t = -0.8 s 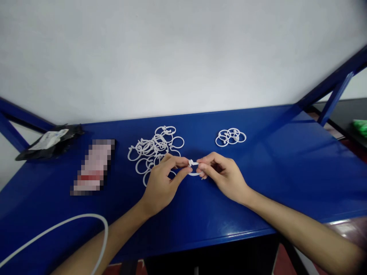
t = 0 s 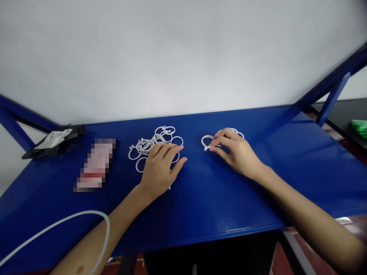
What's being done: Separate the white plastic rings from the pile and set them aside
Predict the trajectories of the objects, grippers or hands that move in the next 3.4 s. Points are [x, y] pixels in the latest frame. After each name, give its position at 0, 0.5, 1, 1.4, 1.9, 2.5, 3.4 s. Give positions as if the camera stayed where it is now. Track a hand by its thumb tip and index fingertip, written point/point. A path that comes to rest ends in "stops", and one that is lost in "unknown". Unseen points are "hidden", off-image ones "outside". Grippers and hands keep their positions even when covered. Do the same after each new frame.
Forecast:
white plastic ring: [208, 142] [215, 138] [215, 137] [214, 137] [214, 137] [214, 137] hidden
white plastic ring: [177, 142] [176, 142] [187, 149] [191, 166] [191, 167] [195, 172] [210, 139]
left hand: [184, 157]/[185, 148] [182, 152]/[180, 146] [185, 153]/[186, 155] [190, 162]/[188, 154] [191, 161]/[188, 155] [197, 171]/[194, 176] [170, 156]/[169, 156]
right hand: [212, 147]/[209, 148] [220, 137]/[215, 137] [203, 154]/[196, 143] [196, 166]/[199, 161] [196, 170]/[194, 164] [200, 176]/[197, 178] [212, 133]/[211, 133]

